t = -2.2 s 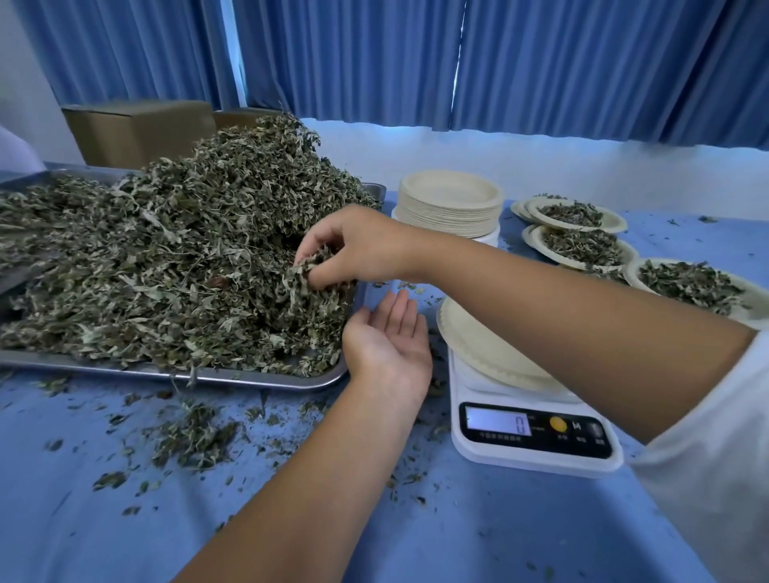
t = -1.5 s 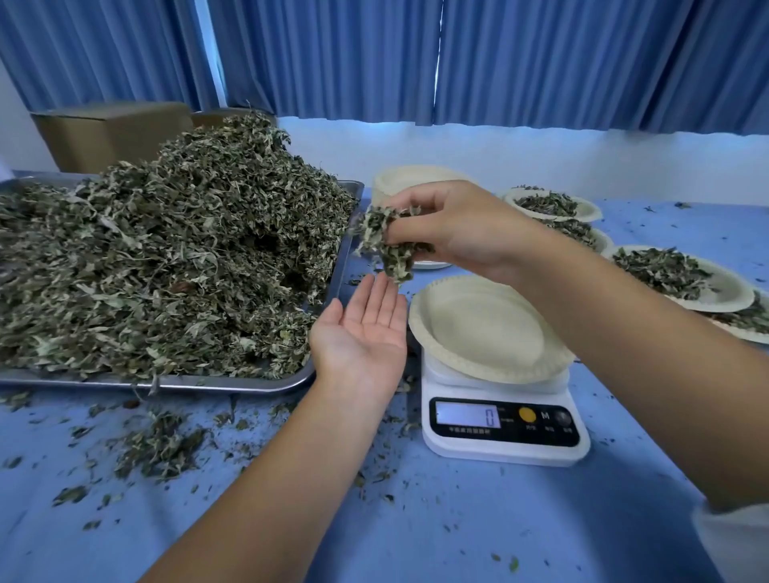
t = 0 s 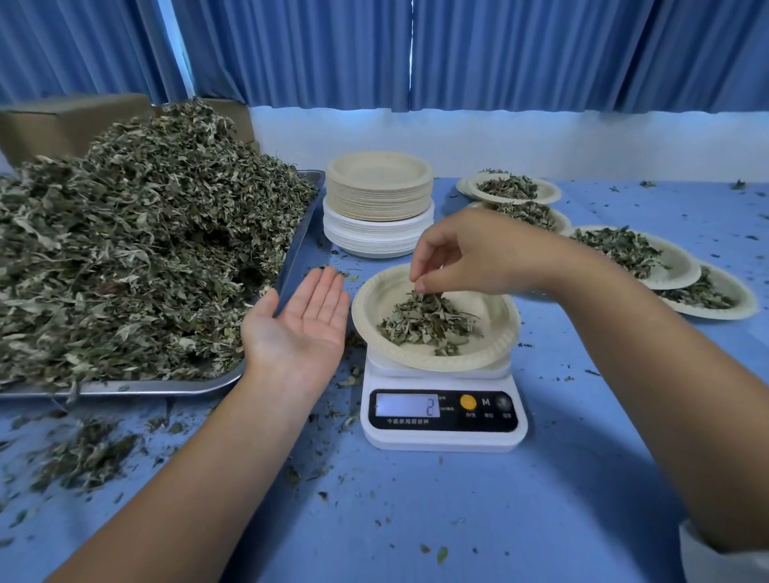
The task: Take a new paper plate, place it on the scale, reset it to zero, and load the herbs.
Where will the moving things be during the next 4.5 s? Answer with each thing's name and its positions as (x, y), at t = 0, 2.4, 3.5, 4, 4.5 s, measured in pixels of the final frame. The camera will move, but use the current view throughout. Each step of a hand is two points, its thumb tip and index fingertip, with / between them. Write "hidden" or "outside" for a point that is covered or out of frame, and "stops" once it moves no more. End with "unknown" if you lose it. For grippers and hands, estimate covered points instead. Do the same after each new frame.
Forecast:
clump of dried herbs: hidden (162, 293) (227, 187) (418, 266) (418, 284)
left hand: (281, 284)/(332, 272) (307, 264)/(337, 288) (283, 289)/(329, 269) (284, 288)/(333, 272) (286, 290)/(333, 274)
right hand: (413, 287)/(411, 281) (160, 305)/(146, 273) (225, 192)/(249, 187) (405, 265)/(424, 256) (401, 266)/(423, 275)

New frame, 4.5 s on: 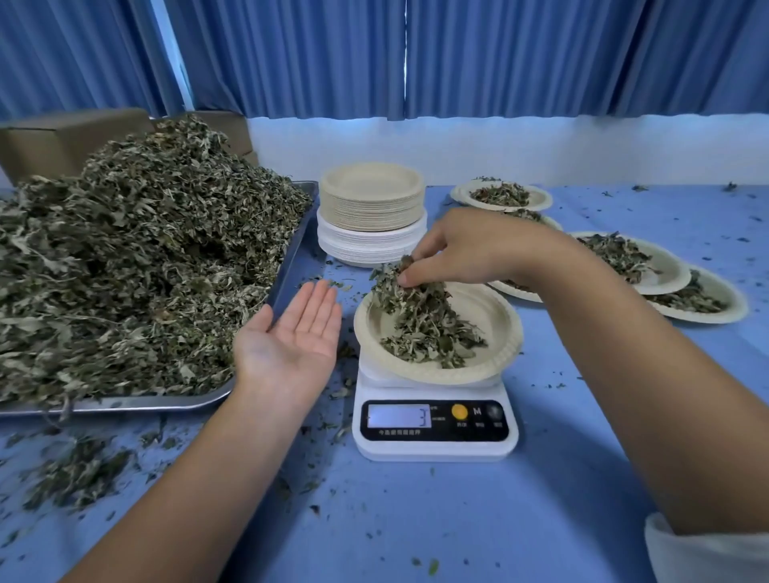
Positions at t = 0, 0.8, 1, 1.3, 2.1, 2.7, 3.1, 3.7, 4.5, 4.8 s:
clump of dried herbs: (408, 295) (430, 222) (428, 227) (406, 219) (448, 293) (462, 264) hidden hidden hidden hidden
right hand: (391, 278)/(413, 286) (419, 220)/(440, 224) (416, 224)/(439, 233) (400, 216)/(415, 219) (445, 286)/(448, 281) (456, 247)/(460, 251) (446, 261)/(445, 265) (420, 290)/(424, 290) (313, 272)/(314, 278) (225, 300)/(226, 300)

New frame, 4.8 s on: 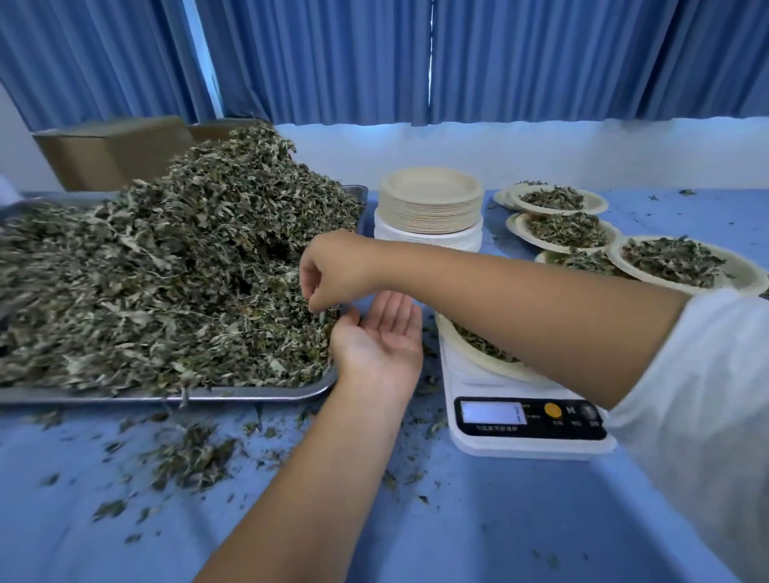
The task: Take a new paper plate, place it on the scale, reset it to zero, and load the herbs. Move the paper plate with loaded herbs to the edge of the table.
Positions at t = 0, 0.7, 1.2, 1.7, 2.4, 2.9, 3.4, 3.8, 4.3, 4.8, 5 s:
beige paper plate: (499, 346) (499, 346) (513, 326) (548, 291) (618, 228) (619, 240) (627, 236) stops
left hand: (358, 297)/(400, 288) (409, 291)/(419, 283) (441, 306)/(428, 292) (479, 274)/(477, 264) (560, 222)/(562, 209) (562, 231)/(557, 221) (563, 220)/(556, 237) (529, 211)/(524, 218) (436, 193)/(426, 216) (437, 193)/(431, 211) (436, 180)/(426, 203)
right hand: (309, 298)/(307, 299) (459, 266)/(448, 271) (575, 290)/(573, 298) (607, 268)/(597, 276) (665, 220)/(667, 218) (672, 236)/(667, 234) (687, 229)/(697, 224) (568, 204)/(559, 209) (460, 196)/(443, 203) (451, 197)/(443, 202) (449, 189)/(442, 198)

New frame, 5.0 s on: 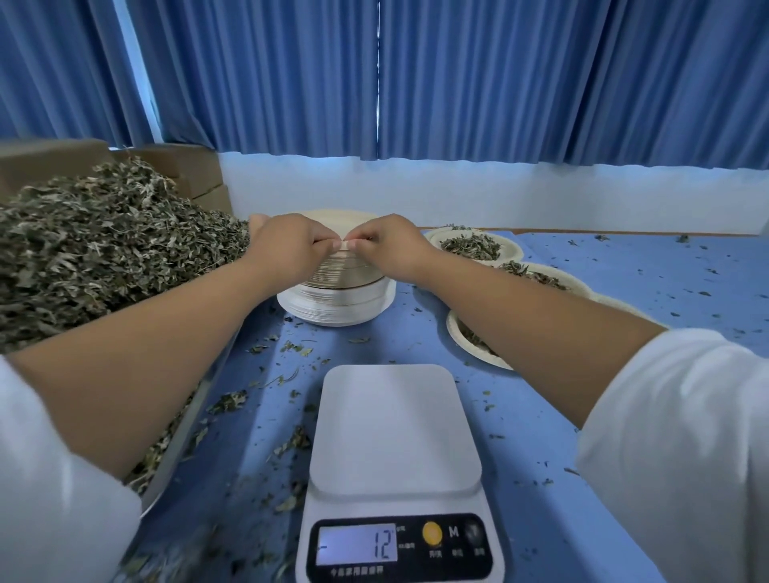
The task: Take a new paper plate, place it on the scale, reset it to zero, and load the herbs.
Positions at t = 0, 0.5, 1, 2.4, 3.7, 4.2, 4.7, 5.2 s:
beige paper plate: (336, 226) (356, 242) (386, 352) (391, 415) stops
clump of dried herbs: hidden hidden hidden hidden hidden (164, 404) (154, 366) (162, 311)
left hand: (333, 230)/(325, 255) (349, 263)/(355, 273) (308, 340)/(305, 303) (280, 362)/(297, 334) (202, 377)/(255, 359) (208, 379)/(261, 364) (200, 372)/(255, 353) (194, 367)/(257, 338)
right hand: (348, 241)/(343, 249) (408, 234)/(421, 232) (440, 336)/(433, 329) (490, 354)/(480, 365) (182, 365)/(196, 367) (140, 439)/(113, 400) (91, 373)/(71, 358) (102, 311)/(93, 296)

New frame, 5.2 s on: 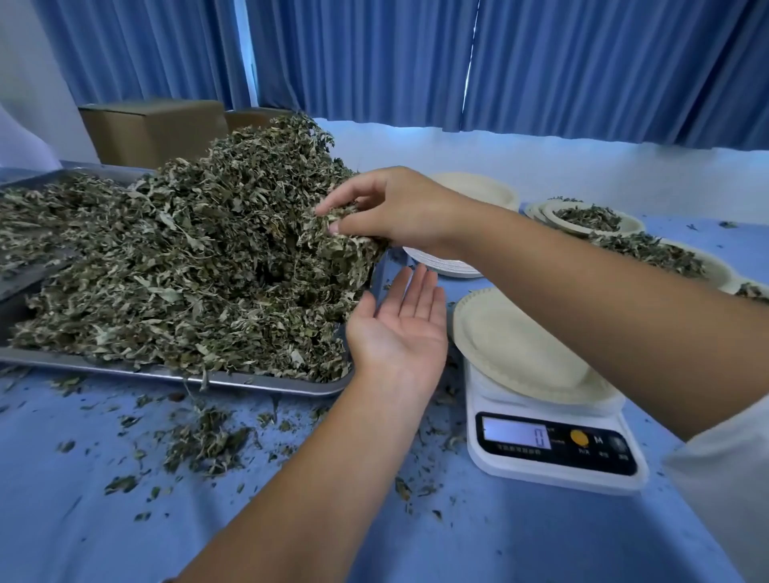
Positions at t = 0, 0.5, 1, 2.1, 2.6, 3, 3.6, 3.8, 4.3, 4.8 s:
clump of dried herbs: (339, 240) (458, 242) (511, 295) (510, 344) stops
clump of dried herbs: hidden hidden hidden hidden hidden hidden (302, 331) (311, 306) (381, 233) (525, 281)
left hand: (375, 285)/(423, 268) (393, 286)/(446, 280) (386, 281)/(435, 274) (385, 283)/(431, 279) (388, 286)/(432, 279) (386, 295)/(426, 289) (399, 306)/(408, 275) (390, 295)/(415, 284) (376, 290)/(418, 277) (390, 286)/(435, 277)
right hand: (331, 228)/(322, 216) (455, 230)/(446, 212) (505, 285)/(497, 271) (505, 323)/(501, 322) (486, 284)/(482, 288) (330, 295)/(321, 279) (303, 341)/(290, 316) (308, 314)/(303, 296) (377, 247)/(381, 239) (517, 289)/(524, 278)

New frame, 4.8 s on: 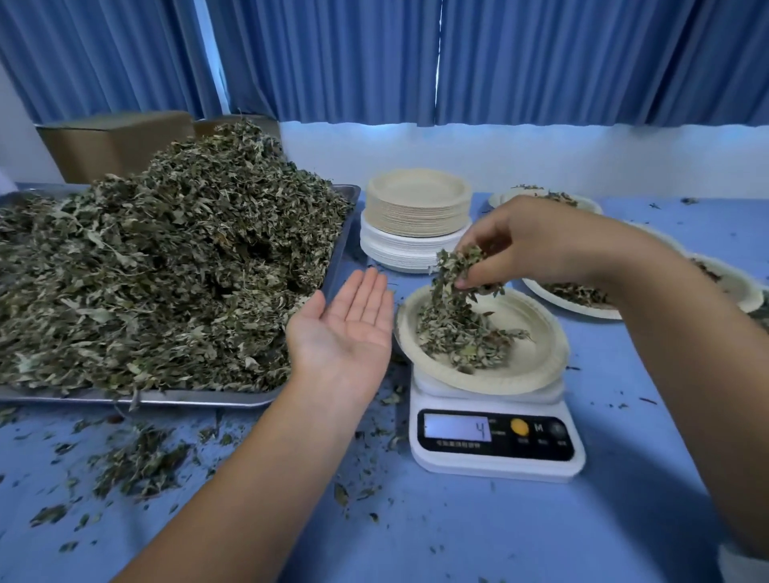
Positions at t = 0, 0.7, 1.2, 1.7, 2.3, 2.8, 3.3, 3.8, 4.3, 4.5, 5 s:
clump of dried herbs: (460, 274) (477, 325) hidden hidden hidden hidden hidden hidden hidden hidden hidden
clump of dried herbs: hidden hidden hidden (245, 332) (278, 244) (457, 278) (480, 265) (496, 250) (477, 280) (477, 309) (486, 244)
left hand: (330, 288)/(376, 276) (327, 292)/(371, 281) (327, 295)/(353, 273) (329, 289)/(346, 256) (319, 294)/(365, 278) (324, 292)/(371, 280) stops
right hand: (451, 283)/(461, 270) (459, 305)/(451, 313) (297, 288)/(287, 288) (246, 338)/(230, 321) (284, 244)/(283, 238) (449, 282)/(448, 263) (465, 267)/(480, 260) (480, 242)/(488, 239) (485, 269)/(472, 262) (469, 303)/(461, 296) (479, 243)/(481, 234)

